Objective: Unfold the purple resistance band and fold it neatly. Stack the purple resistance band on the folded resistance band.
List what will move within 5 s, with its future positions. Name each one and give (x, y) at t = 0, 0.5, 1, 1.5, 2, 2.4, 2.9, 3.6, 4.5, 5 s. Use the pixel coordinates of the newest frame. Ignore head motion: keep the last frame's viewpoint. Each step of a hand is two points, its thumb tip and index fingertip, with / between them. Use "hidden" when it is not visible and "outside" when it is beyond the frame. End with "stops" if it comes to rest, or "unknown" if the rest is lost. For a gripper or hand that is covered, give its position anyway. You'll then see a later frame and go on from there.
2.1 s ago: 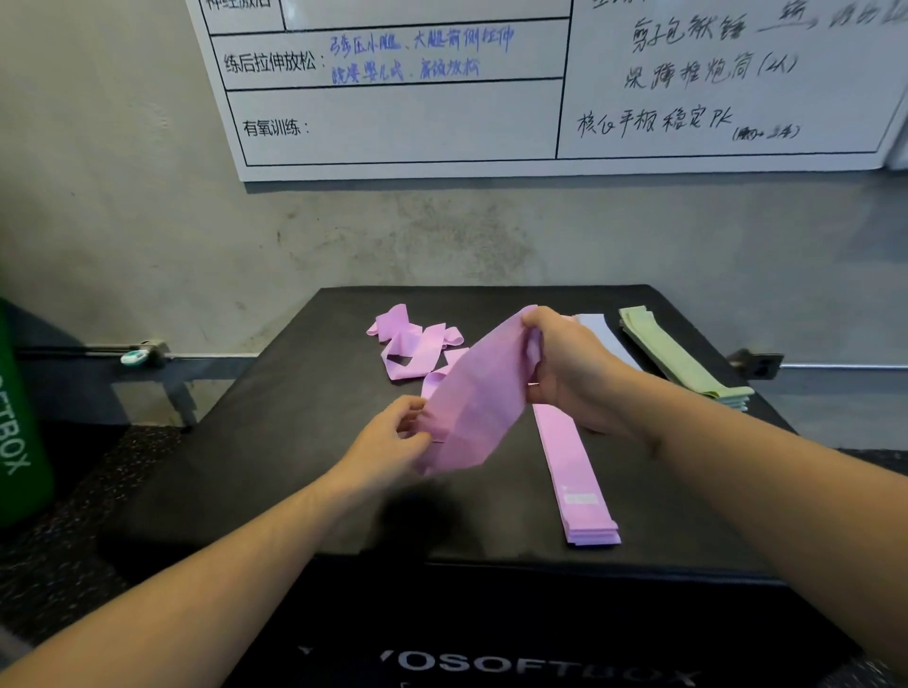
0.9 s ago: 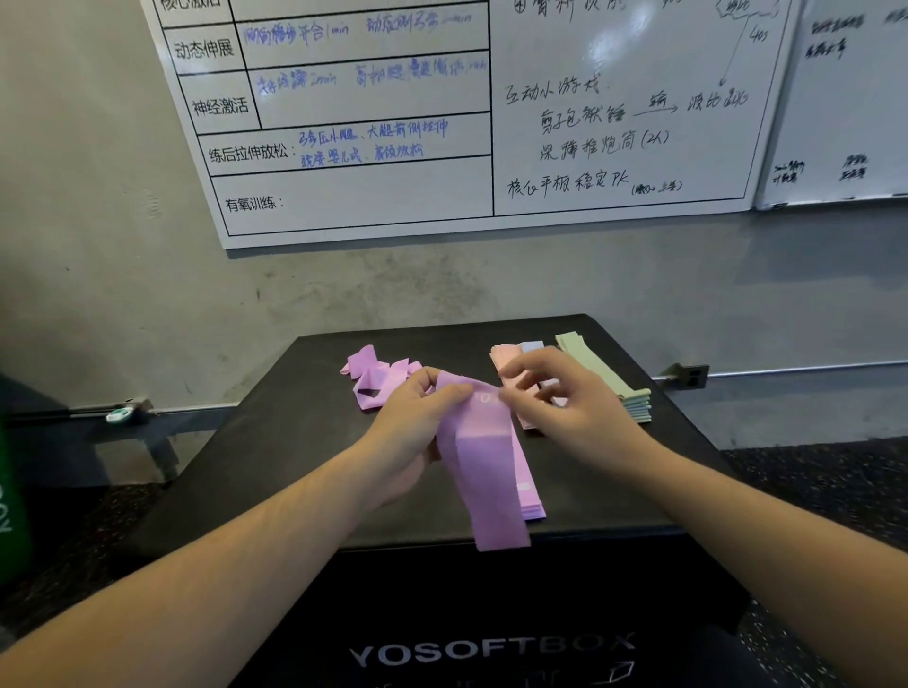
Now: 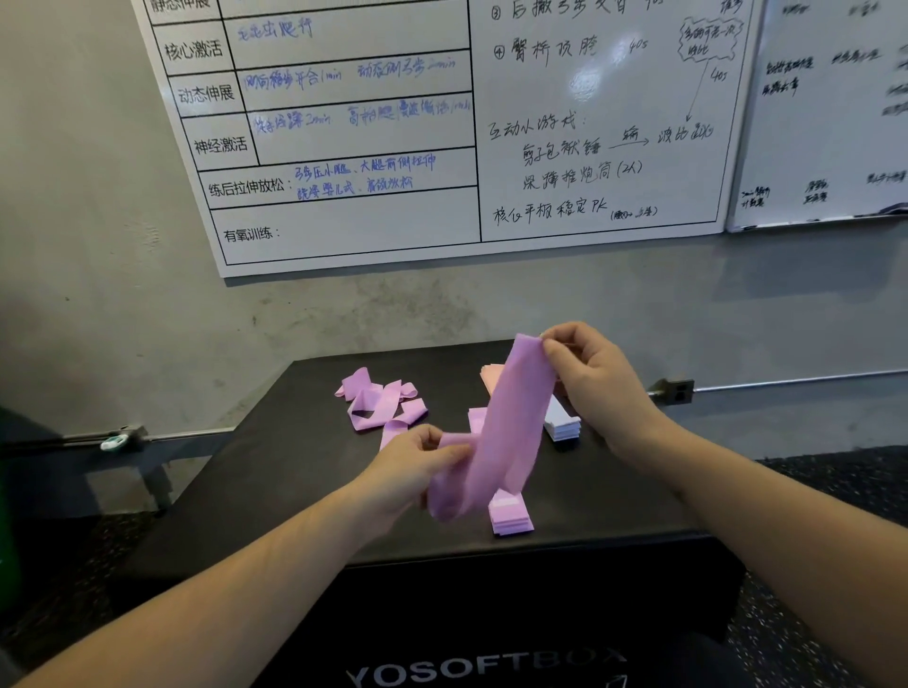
purple resistance band: (504, 433) (521, 441) (525, 461) (507, 415) (508, 423) (506, 445) (493, 456) (500, 489) stops
purple resistance band: (393, 430) (393, 430) (393, 430) (393, 430) (393, 430) (393, 430) (393, 430) (393, 430) (393, 430) (353, 414)
left hand: (473, 444)/(458, 450) (489, 390)/(509, 394) (499, 362)/(510, 369) (450, 349)/(455, 342) (450, 374)/(454, 364) (466, 389)/(469, 385) (474, 401)/(473, 400) (463, 412)/(458, 404) (373, 472)/(373, 469) (371, 471)/(371, 467)
right hand: (545, 342)/(536, 346) (520, 332)/(514, 340) (522, 406)/(525, 386) (540, 485)/(539, 459) (589, 516)/(558, 490) (553, 511)/(546, 504) (514, 515)/(506, 508) (516, 487)/(508, 491) (406, 426)/(399, 413) (405, 422)/(402, 419)

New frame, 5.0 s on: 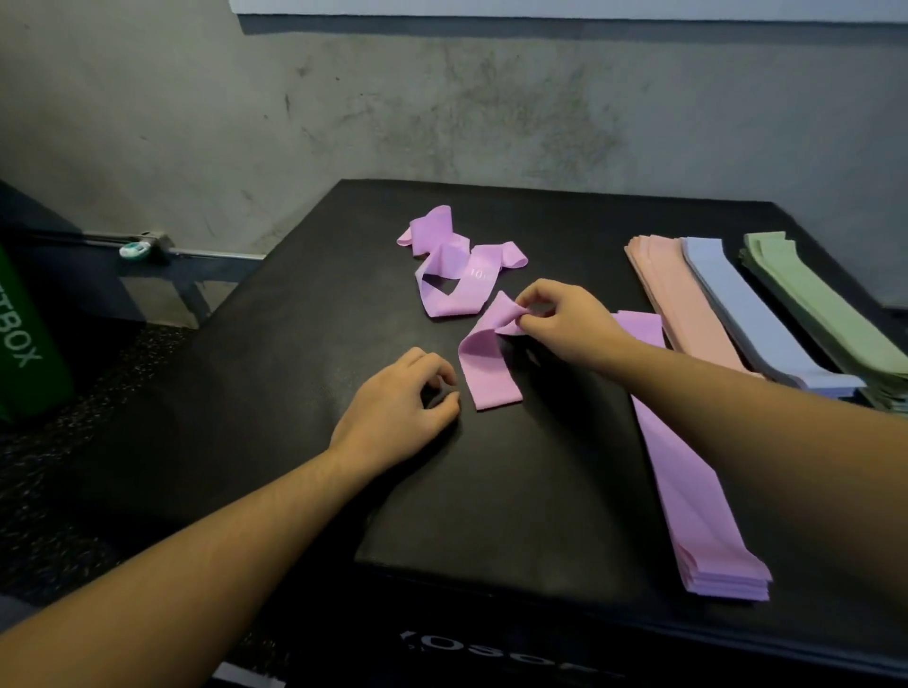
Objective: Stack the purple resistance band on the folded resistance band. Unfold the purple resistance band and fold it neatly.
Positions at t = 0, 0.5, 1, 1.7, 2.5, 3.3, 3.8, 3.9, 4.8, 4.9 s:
purple resistance band: (487, 352) hidden hidden hidden hidden hidden outside outside (747, 442) (736, 444)
left hand: (455, 393)/(455, 385) (531, 360)/(523, 349) (626, 398)/(631, 412) (831, 412)/(832, 424) outside (684, 151)/(686, 171) (643, 210)/(644, 220) (639, 218)/(642, 223) (649, 294)/(648, 285) (645, 300)/(645, 291)
right hand: (518, 317)/(512, 309) (626, 333)/(587, 327) (756, 392)/(746, 392) outside/(895, 377) outside/(892, 440) (894, 575)/(907, 540) outside outside (753, 576)/(726, 546) (750, 582)/(720, 558)

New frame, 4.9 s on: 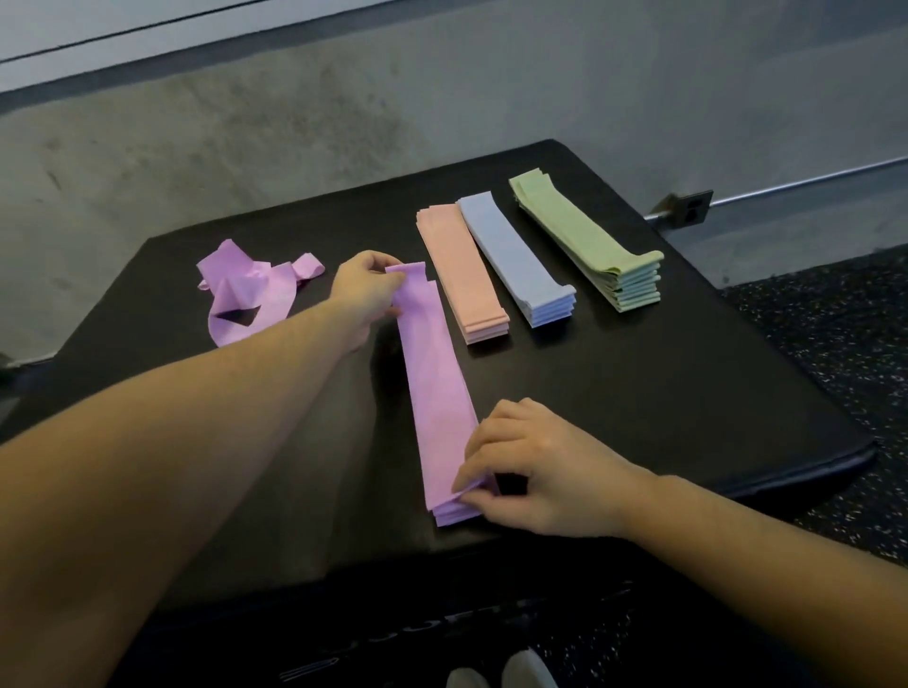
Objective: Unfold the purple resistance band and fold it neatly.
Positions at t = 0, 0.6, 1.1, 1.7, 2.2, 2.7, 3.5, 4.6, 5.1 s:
purple resistance band: (438, 386) (441, 430) stops
purple resistance band: (271, 298) (271, 298) (271, 298) (271, 298) (243, 314) (243, 384) (252, 502) (394, 558) outside
left hand: (400, 275)/(400, 266) (383, 294)/(376, 284) (236, 401)/(238, 393) (232, 396)/(228, 394) (228, 400)/(214, 380) (235, 401)/(207, 353) (81, 378)/(125, 340) (147, 379)/(105, 259) (107, 313)/(130, 302)
right hand: (463, 500)/(449, 488) (466, 466)/(449, 447) (344, 397)/(324, 390) (252, 328)/(275, 311) (238, 348)/(234, 343) (206, 335)/(210, 332) (204, 421)/(188, 423) (331, 232)/(111, 297) (313, 265)/(209, 295)

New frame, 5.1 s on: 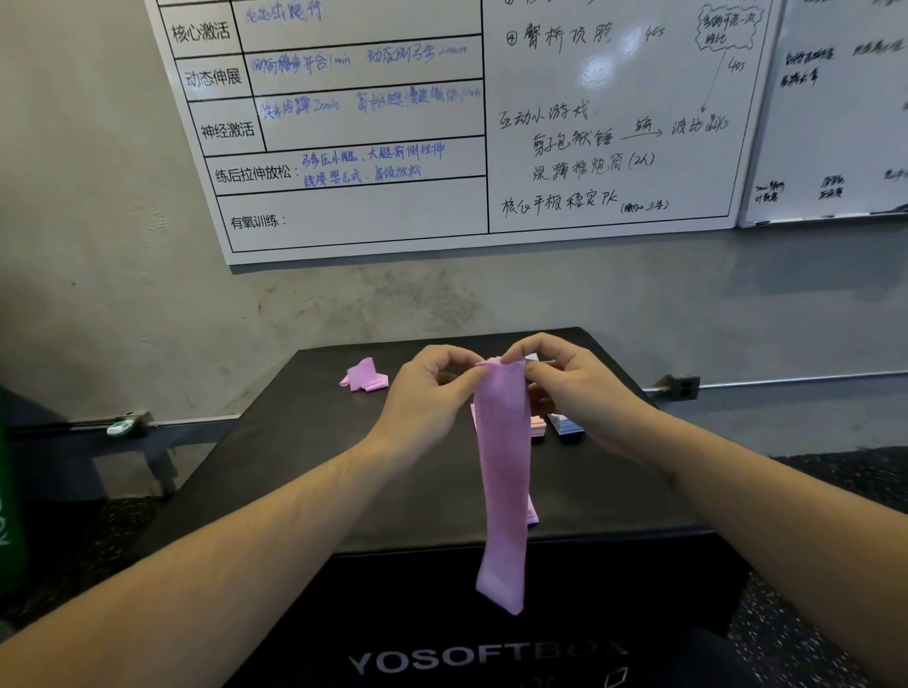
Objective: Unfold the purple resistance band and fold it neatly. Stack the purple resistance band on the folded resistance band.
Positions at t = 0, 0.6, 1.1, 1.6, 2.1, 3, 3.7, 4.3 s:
purple resistance band: (504, 479) (499, 457) (514, 408) (505, 406) (513, 416) (500, 463) (508, 479) (508, 479)
left hand: (486, 364)/(485, 364) (492, 360)/(492, 361) (489, 318)/(491, 321) (454, 313)/(453, 316) (464, 335)/(465, 338) (488, 397)/(487, 394) (401, 431)/(402, 426) (337, 431)/(339, 429)
right hand: (518, 363)/(500, 365) (515, 360)/(509, 365) (513, 431)/(511, 421) (559, 487)/(553, 451) (574, 510)/(557, 486) (518, 509)/(510, 508) (468, 440)/(457, 433) (377, 402)/(368, 388)

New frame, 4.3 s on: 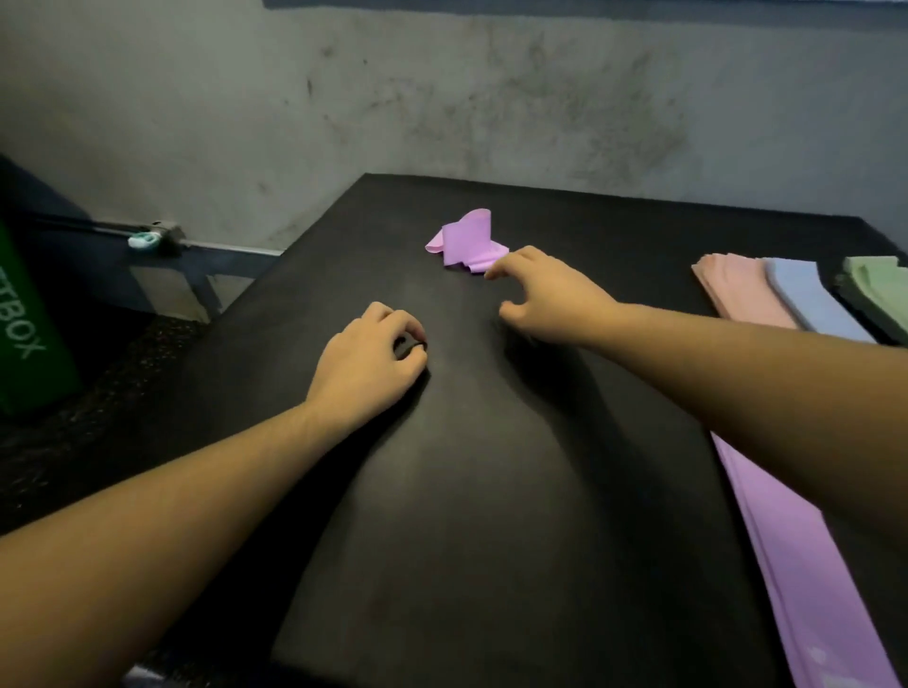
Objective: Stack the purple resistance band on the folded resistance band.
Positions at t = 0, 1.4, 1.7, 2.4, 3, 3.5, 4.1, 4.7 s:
purple resistance band: (467, 241) (499, 366) (585, 394) outside outside outside outside outside
left hand: (419, 346)/(423, 341) (500, 360)/(485, 342) (610, 393)/(622, 384) unknown
right hand: (500, 306)/(484, 272) (531, 309)/(521, 303) (695, 322)/(660, 273) unknown

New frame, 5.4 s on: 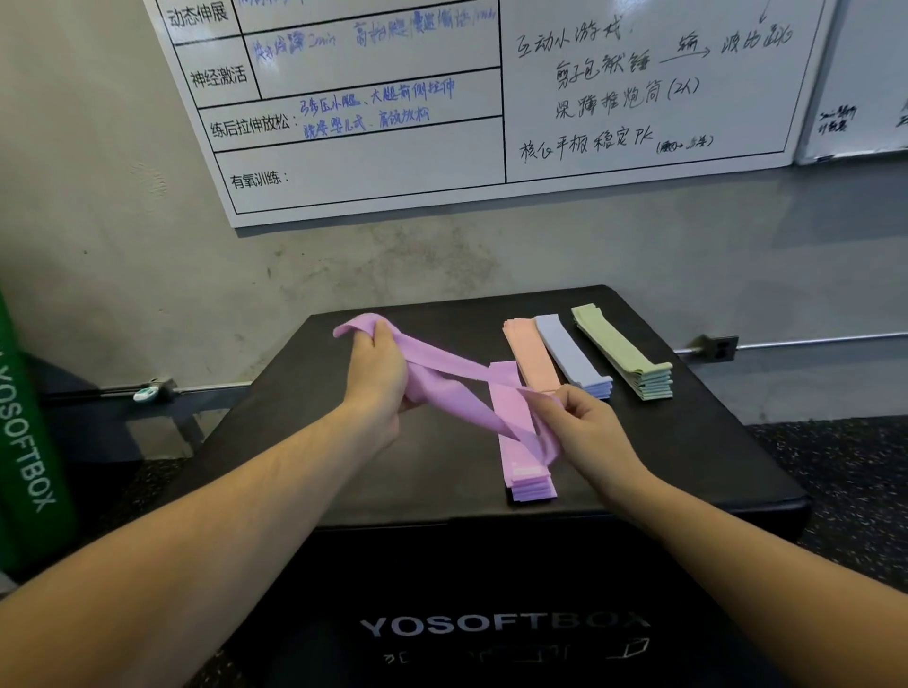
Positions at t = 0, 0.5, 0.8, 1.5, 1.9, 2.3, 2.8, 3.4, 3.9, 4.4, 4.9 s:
purple resistance band: (447, 383) (456, 394) (461, 393) (477, 379) (487, 396) (469, 399) (463, 397) (455, 391) (509, 414) (515, 427) (515, 431)
left hand: (376, 324)/(394, 321) (394, 346)/(416, 346) (392, 349)/(405, 339) (407, 347)/(420, 341) (421, 375)/(439, 363) (444, 362)/(456, 356) (439, 349)/(445, 343) (434, 350)/(439, 337) (490, 360)/(493, 358) (503, 361)/(502, 362) (502, 374)/(503, 369)
right hand: (525, 391)/(542, 428) (553, 407)/(572, 417) (552, 421)/(552, 403) (585, 413)/(589, 399) (558, 446)/(561, 427) (580, 472)/(571, 445) (486, 457)/(477, 447) (487, 449)/(482, 447) (529, 477)/(528, 476) (529, 487)/(528, 488) (525, 466)/(523, 483)

